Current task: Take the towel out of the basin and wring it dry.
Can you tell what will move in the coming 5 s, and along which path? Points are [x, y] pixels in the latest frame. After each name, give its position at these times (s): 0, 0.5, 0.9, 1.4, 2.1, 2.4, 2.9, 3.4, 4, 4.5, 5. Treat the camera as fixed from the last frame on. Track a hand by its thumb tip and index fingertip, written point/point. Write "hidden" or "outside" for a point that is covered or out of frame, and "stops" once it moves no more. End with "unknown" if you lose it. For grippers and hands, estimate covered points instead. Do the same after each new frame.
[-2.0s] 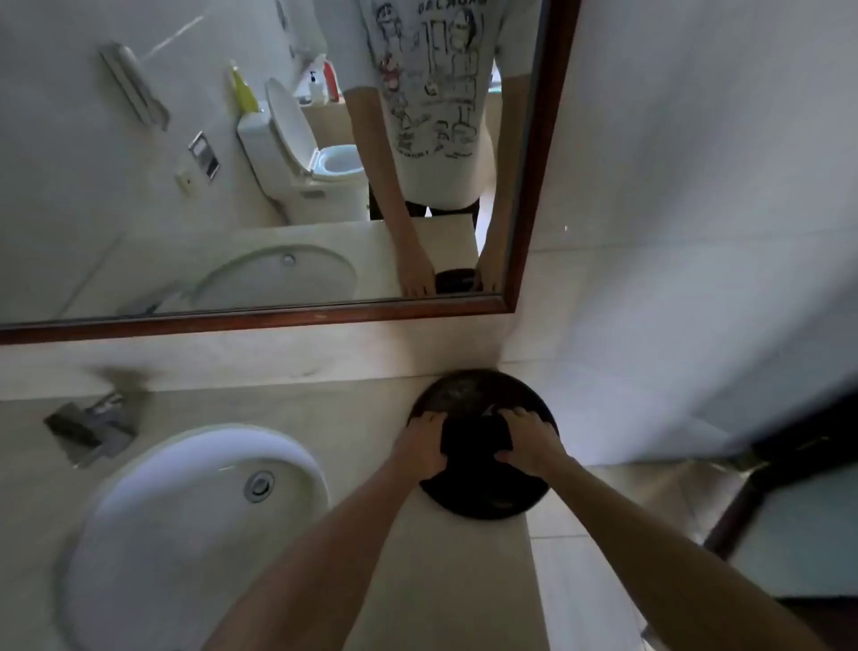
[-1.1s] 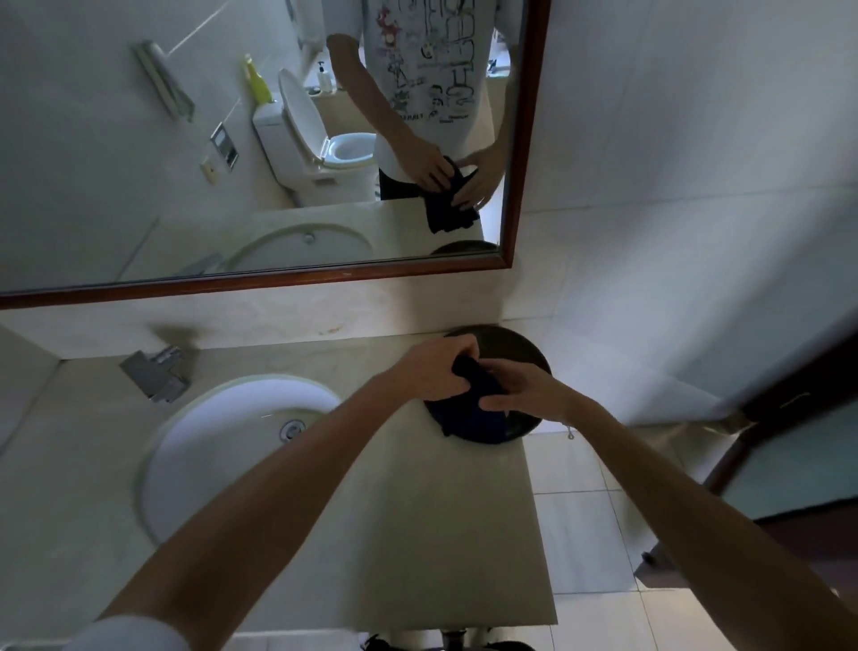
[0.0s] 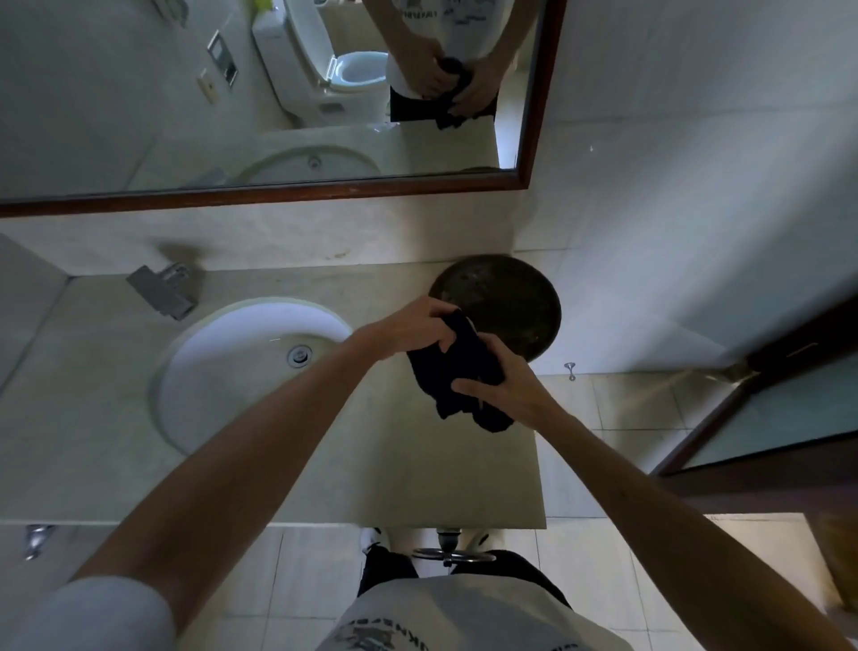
dark blue towel: [459, 369] [523, 428] [514, 422] [386, 420] [488, 427] [528, 468] [422, 478] [268, 467] [458, 429] [381, 432] [357, 380]
left hand: [443, 344]/[463, 341] [476, 363]/[477, 365] [348, 410]/[348, 404] [264, 432]/[268, 432] [270, 443]/[276, 445] [267, 438]/[266, 446] [262, 425]/[264, 444] [242, 411]/[256, 424] [262, 418]/[272, 431] [340, 405]/[332, 396] [355, 342]/[356, 358]
right hand: [453, 381]/[464, 342] [525, 406]/[540, 383] [511, 410]/[540, 401] [371, 407]/[405, 395] [482, 414]/[499, 399] [516, 459]/[543, 444] [412, 474]/[444, 464] [249, 469]/[282, 447] [448, 420]/[477, 408] [368, 436]/[388, 411] [344, 378]/[364, 346]

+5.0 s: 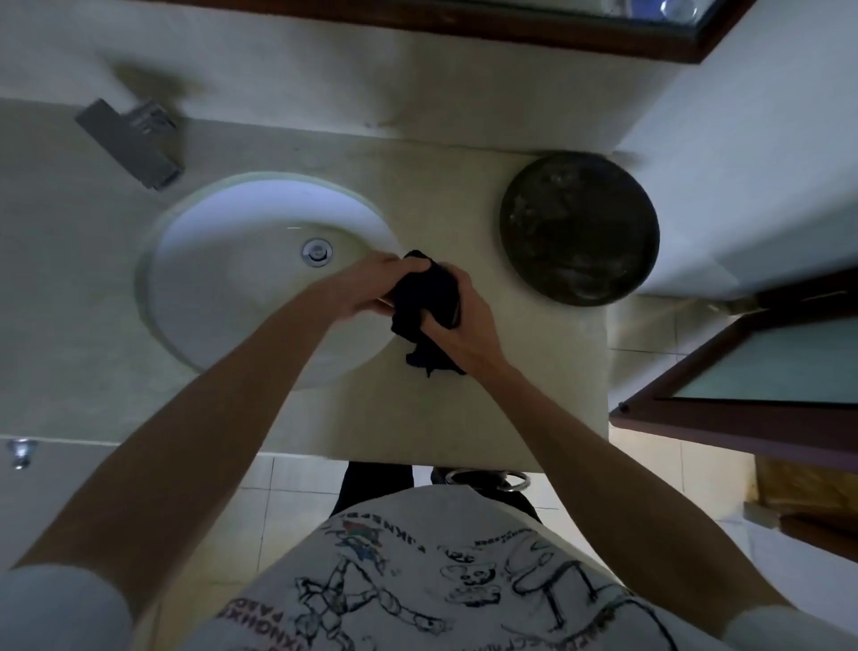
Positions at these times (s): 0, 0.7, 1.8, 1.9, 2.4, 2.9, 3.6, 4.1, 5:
dark blue towel: [428, 310] [289, 154] [429, 214] [429, 228] [382, 316] [508, 323] [415, 307] [511, 386] [387, 160]
left hand: [430, 262]/[422, 279] [279, 223]/[287, 235] [329, 294]/[332, 317] [324, 301]/[328, 324] [320, 338]/[321, 357] [322, 338]/[322, 362] [308, 327]/[321, 345] [322, 329]/[332, 355] [300, 321]/[326, 343]
right hand: [416, 308]/[437, 266] [314, 171]/[290, 124] [433, 232]/[437, 194] [430, 246]/[437, 209] [379, 325]/[393, 303] [499, 336]/[522, 303] [412, 312]/[425, 297] [499, 390]/[535, 375] [400, 180]/[400, 142]

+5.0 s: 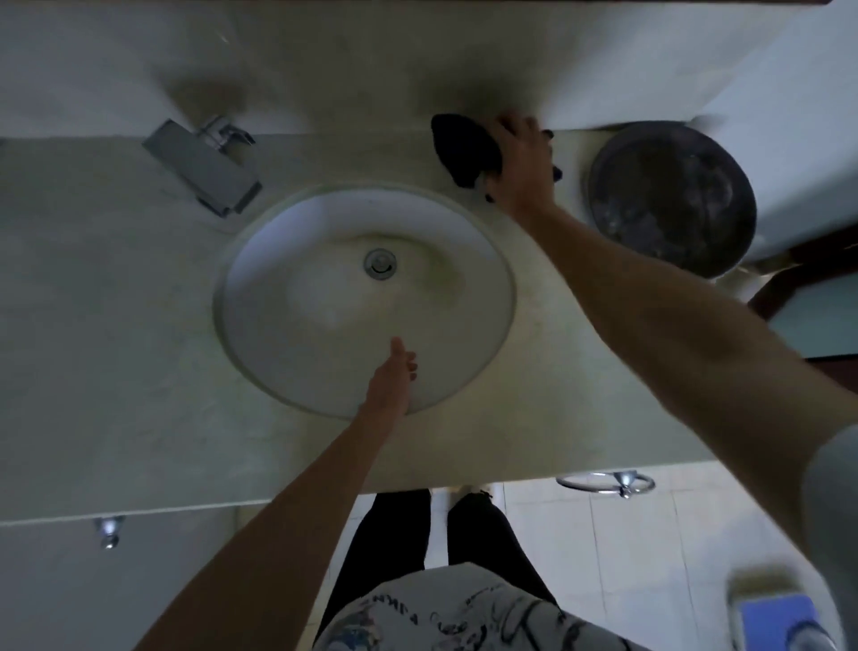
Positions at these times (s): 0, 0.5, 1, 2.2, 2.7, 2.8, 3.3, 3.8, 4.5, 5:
dark blue towel: [476, 152] [494, 174] [550, 312] [368, 328] [403, 314] [404, 306] [391, 143] [422, 170] [541, 262] [658, 336]
left hand: [393, 339]/[420, 359] [390, 338]/[422, 363] [406, 335]/[435, 367] [359, 302]/[374, 295] [400, 287]/[389, 289] [397, 272]/[386, 285] [382, 223]/[390, 254] [390, 324]/[399, 343] [424, 365]/[426, 384] [437, 372]/[430, 389]
right hand: [493, 171]/[487, 131] [494, 192]/[497, 152] [552, 330]/[554, 291] [361, 330]/[359, 305] [417, 296]/[424, 276] [413, 302]/[434, 264] [404, 158]/[396, 120] [432, 214]/[406, 164] [521, 279]/[539, 238] [649, 351]/[679, 322]

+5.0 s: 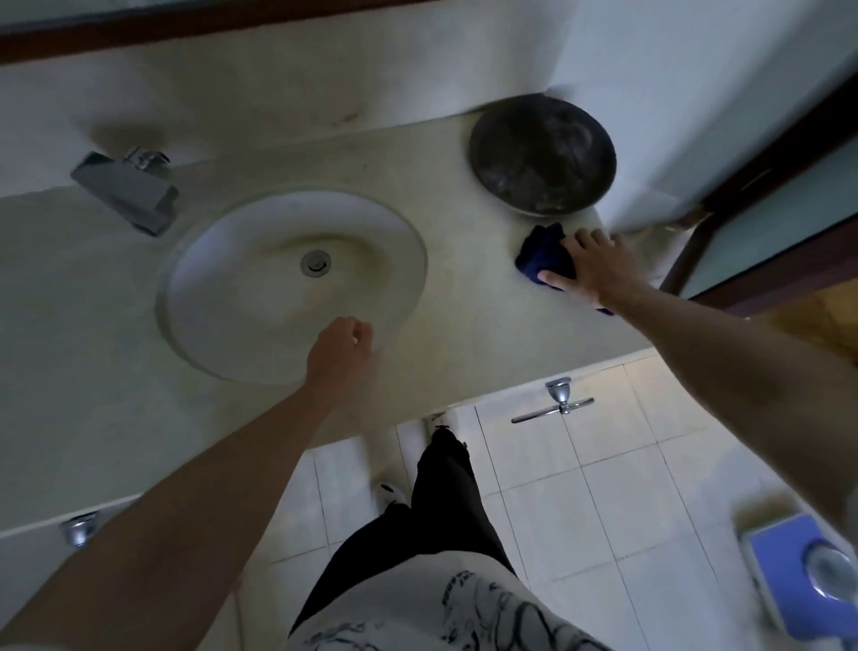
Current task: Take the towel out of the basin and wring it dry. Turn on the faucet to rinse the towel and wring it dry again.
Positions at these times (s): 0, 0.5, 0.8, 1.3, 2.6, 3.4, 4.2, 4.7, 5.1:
dark blue towel: [552, 260] [561, 310] [438, 353] [310, 380] [300, 261] [222, 255] [223, 252] [233, 261] [236, 257]
left hand: [365, 325]/[363, 343] [354, 323]/[352, 346] [337, 316]/[349, 332] [255, 296]/[280, 331] [284, 297]/[292, 310] [226, 225]/[226, 249] [232, 232]/[205, 227] [266, 277]/[233, 271] [251, 263]/[230, 248]
right hand: [544, 271]/[569, 246] [539, 308]/[583, 297] [403, 343]/[452, 335] [277, 374]/[291, 355] [282, 234]/[286, 245] [145, 151]/[146, 150] [227, 239]/[215, 271] [208, 253]/[206, 233] [222, 257]/[207, 229]

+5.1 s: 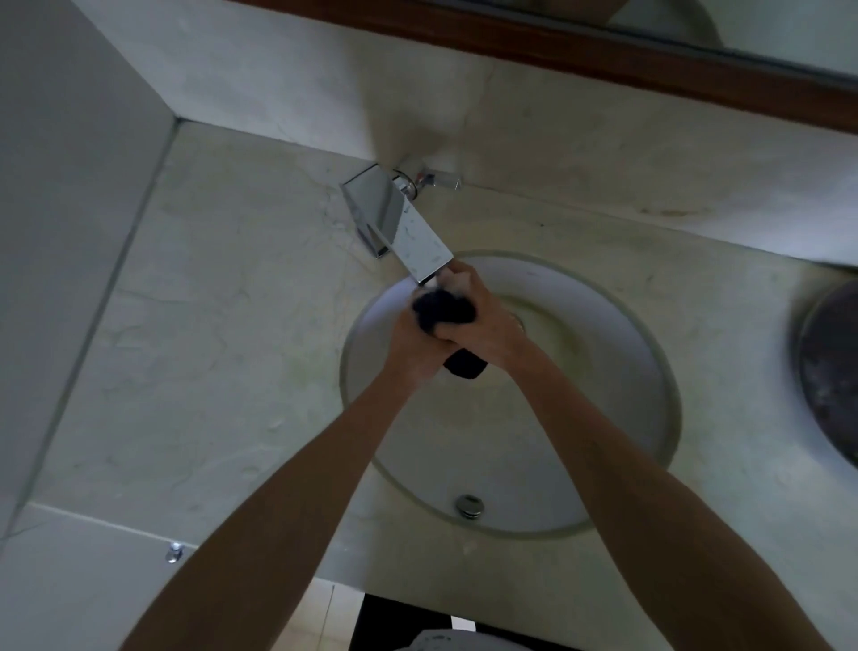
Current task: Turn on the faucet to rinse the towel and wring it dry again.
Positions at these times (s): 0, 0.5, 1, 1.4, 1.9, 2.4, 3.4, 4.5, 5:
dark blue towel: [449, 326] [448, 322] [413, 316] [431, 306] [472, 338] [554, 361] [605, 369] [538, 389] [585, 387]
left hand: [460, 339]/[441, 302] [465, 301]/[438, 294] [445, 309]/[414, 292] [441, 315]/[432, 305] [485, 301]/[469, 304] [529, 278]/[550, 282] [578, 316]/[573, 285] [564, 329]/[552, 347] [599, 323]/[607, 304]
right hand: [439, 328]/[436, 283] [456, 308]/[428, 331] [428, 292]/[424, 317] [462, 218]/[456, 191] [511, 260]/[488, 271] [595, 353]/[516, 380] [631, 374]/[558, 408] [520, 412]/[520, 409] [606, 428]/[555, 420]

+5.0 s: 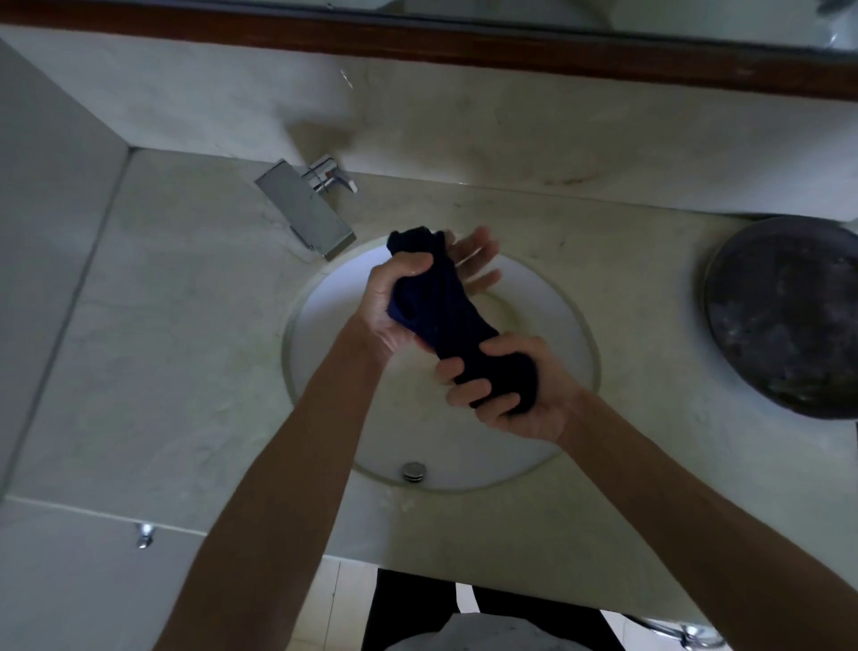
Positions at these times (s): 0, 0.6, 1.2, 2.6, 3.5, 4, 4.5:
dark blue towel: [453, 322] [451, 339] [437, 373] [526, 338] [535, 297] [471, 324] [293, 323]
left hand: [451, 262]/[472, 250] [458, 300]/[456, 311] [442, 337]/[437, 343] [535, 340]/[532, 295] [478, 287]/[483, 281] [480, 290]/[463, 287] [245, 282]/[271, 265]
right hand: [470, 354]/[434, 356] [438, 369]/[450, 377] [428, 394]/[441, 398] [542, 296]/[535, 294] [594, 247]/[580, 240] [493, 326]/[483, 318] [341, 339]/[354, 318]

